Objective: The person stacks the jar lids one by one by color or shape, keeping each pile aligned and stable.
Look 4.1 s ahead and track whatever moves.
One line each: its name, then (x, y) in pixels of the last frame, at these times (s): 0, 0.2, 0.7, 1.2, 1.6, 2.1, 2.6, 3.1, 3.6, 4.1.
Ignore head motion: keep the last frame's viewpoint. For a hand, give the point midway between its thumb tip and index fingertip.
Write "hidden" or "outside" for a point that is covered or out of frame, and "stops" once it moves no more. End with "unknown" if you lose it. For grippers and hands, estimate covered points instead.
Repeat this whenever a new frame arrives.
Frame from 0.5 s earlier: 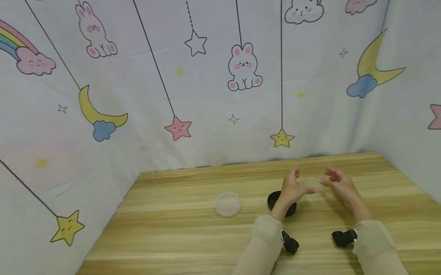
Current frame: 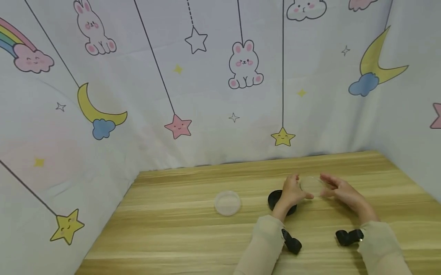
clear plastic jar lid: (312, 186) (312, 186) (312, 186) (311, 181) (306, 170) (281, 165) (245, 177) (228, 189) (226, 197) (226, 199)
left hand: (302, 184) (302, 186) (301, 186) (301, 179) (298, 168) (272, 163) (236, 176) (222, 186) (218, 195) (218, 198)
right hand: (314, 182) (312, 183) (312, 182) (314, 177) (311, 167) (286, 161) (248, 173) (231, 185) (228, 194) (228, 196)

